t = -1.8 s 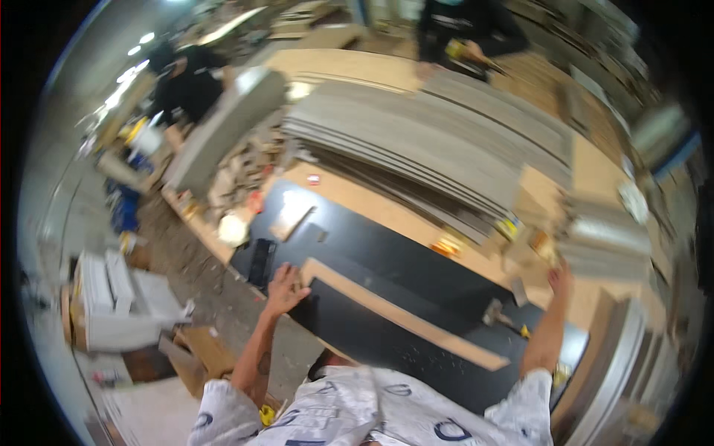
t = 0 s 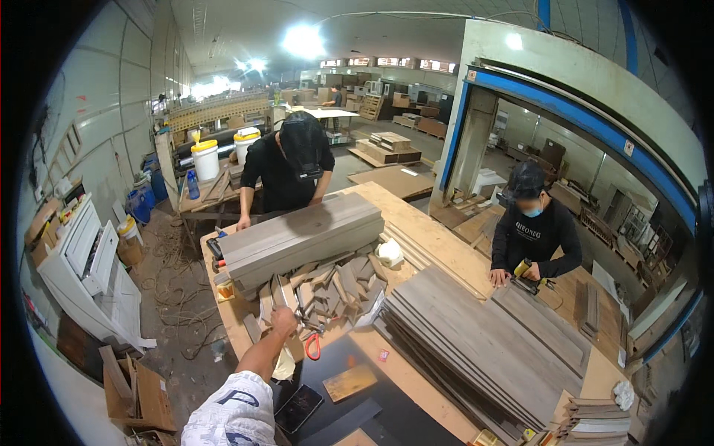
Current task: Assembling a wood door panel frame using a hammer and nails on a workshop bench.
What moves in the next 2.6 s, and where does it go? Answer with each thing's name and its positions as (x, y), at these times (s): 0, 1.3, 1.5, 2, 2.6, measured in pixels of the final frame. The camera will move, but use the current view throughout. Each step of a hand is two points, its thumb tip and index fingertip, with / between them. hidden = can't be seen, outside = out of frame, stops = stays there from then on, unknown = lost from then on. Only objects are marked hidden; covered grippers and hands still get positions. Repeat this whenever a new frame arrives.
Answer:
short mitered wood strip: (280, 297) (311, 435) outside outside outside
left hand: (290, 318)/(284, 312) (316, 409)/(324, 405) outside outside outside

